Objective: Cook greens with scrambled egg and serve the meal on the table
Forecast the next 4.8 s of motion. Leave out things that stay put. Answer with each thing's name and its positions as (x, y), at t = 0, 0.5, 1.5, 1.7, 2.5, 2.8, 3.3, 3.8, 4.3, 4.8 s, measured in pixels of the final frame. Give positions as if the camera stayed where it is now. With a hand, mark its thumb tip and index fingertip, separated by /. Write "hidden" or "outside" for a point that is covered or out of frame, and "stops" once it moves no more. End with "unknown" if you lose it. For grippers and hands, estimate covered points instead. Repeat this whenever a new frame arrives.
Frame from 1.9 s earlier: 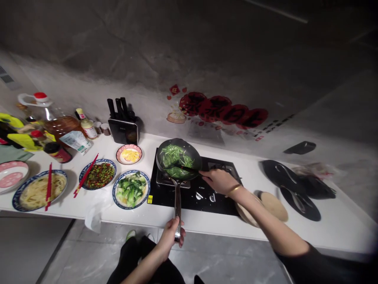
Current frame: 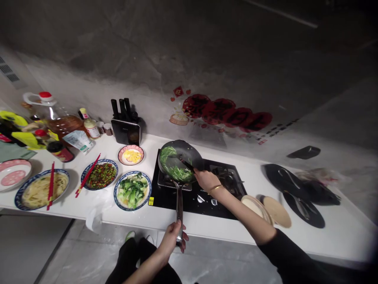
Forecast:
black spatula: (188, 165) (191, 174) (199, 166) (192, 174) (198, 160) (207, 176) (198, 166) (196, 161) (201, 165) (188, 167)
right hand: (198, 175)/(196, 172) (203, 176)/(199, 176) (211, 176)/(210, 176) (207, 180)/(202, 176) (204, 169)/(203, 166) (227, 181)/(220, 181) (211, 171)/(208, 169) (204, 170)/(202, 165) (212, 172)/(210, 169) (199, 175)/(196, 170)

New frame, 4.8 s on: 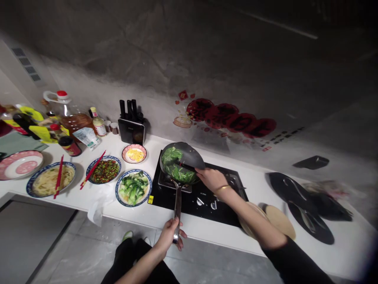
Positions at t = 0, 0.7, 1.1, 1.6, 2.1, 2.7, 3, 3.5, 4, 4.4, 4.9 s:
black spatula: (188, 167) (194, 162) (213, 183) (189, 170) (199, 164) (196, 182) (196, 182) (196, 182) (194, 186) (193, 182) (194, 187)
white and teal seasoning packet: (87, 138) (87, 138) (87, 138) (87, 138) (87, 138) (87, 138) (84, 136) (96, 131) (138, 139) (177, 136) (179, 137)
left hand: (178, 214)/(180, 223) (178, 214)/(180, 223) (178, 215)/(180, 223) (179, 215)/(180, 223) (178, 215)/(179, 224) (125, 175)/(127, 175) (87, 139)/(87, 139) (90, 134)/(94, 137) (128, 141)/(129, 143) (170, 137)/(168, 138) (173, 137)/(170, 138)
right hand: (199, 175)/(196, 170) (198, 169)/(198, 165) (228, 188)/(222, 187) (200, 177)/(197, 173) (207, 174)/(206, 169) (191, 193)/(200, 181) (114, 171)/(115, 163) (151, 175)/(158, 172) (198, 194)/(200, 195) (211, 212)/(199, 215) (213, 215)/(203, 216)

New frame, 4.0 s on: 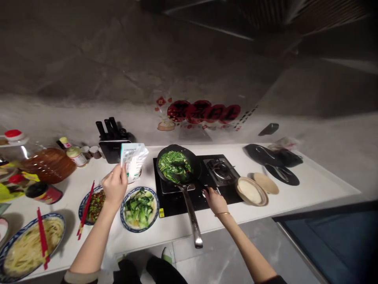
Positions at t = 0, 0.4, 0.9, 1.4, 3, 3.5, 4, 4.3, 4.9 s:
black spatula: (197, 184) (196, 181) (199, 186) (208, 189) hidden hidden (205, 187) (196, 167) (187, 164)
white and teal seasoning packet: (133, 160) (171, 144) (171, 144) (164, 148) (105, 162) (62, 175) stops
left hand: (124, 167)/(125, 168) (166, 148)/(163, 149) (167, 146)/(163, 147) (161, 150)/(158, 150) (97, 170)/(100, 168) (55, 175)/(62, 174) (133, 198)/(134, 194) (193, 215)/(199, 222) (197, 216)/(201, 224)
right hand: (205, 191)/(207, 191) (225, 204)/(214, 210) (227, 205)/(218, 210) (241, 213)/(227, 217) unknown

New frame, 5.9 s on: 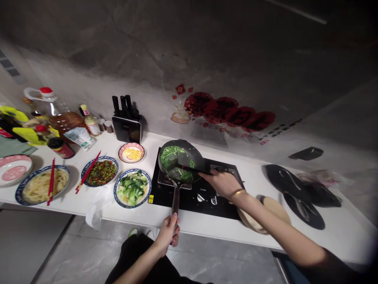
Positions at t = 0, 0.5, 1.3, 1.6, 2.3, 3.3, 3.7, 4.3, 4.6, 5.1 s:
black spatula: (188, 169) (206, 180) (190, 162) (203, 177) (200, 181) (182, 160) (202, 177) (191, 166) (199, 165) (194, 163)
right hand: (211, 179)/(199, 173) (229, 185)/(220, 182) (203, 172)/(197, 166) (225, 181)/(217, 179) (220, 188)/(211, 184) (192, 168)/(188, 164) (220, 182)/(213, 179) (203, 173)/(197, 169) (213, 173)/(208, 170) (206, 170)/(202, 167)

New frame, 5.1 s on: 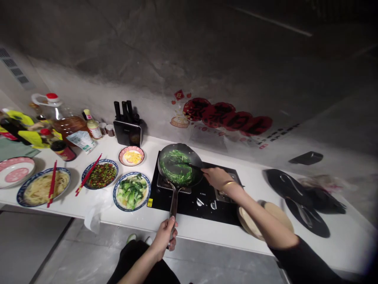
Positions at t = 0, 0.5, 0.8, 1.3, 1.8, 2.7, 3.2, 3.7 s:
black spatula: (193, 166) (199, 181) (190, 163) (205, 177) (197, 178) (199, 175) hidden hidden
small pink-rimmed dish: (131, 156) (131, 156) (131, 156) (131, 156) (131, 156) (131, 156) (133, 154) (144, 145)
scrambled egg: (132, 157) (132, 157) (132, 157) (132, 157) (132, 157) (132, 157) (134, 155) (145, 147)
left hand: (174, 213)/(175, 224) (173, 213)/(175, 224) (173, 213)/(175, 224) (174, 213)/(175, 224) (173, 214)/(175, 224) (149, 192)/(150, 197) (130, 158)/(129, 159) (132, 149)/(133, 147)
right hand: (204, 172)/(200, 170) (216, 186)/(208, 184) (198, 174)/(195, 168) (228, 184)/(219, 182) (214, 184)/(206, 181) (204, 190)/(204, 186) unknown

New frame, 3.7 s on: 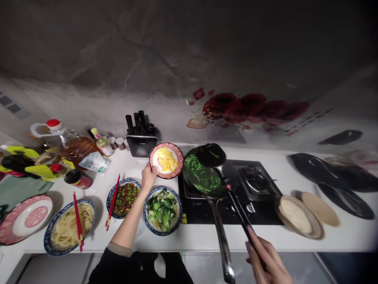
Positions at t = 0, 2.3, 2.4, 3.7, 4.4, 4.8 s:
black spatula: hidden (246, 186) (260, 196) (259, 195) (233, 178) (253, 184)
small pink-rimmed dish: (166, 160) (155, 171) stops
scrambled egg: (167, 161) (207, 179) (207, 180) (212, 189) (216, 191) (218, 196)
thin cut greens: (201, 173) (210, 172) (212, 174) (220, 182) stops
left hand: (154, 167)/(155, 165) (155, 177)/(151, 175) unknown

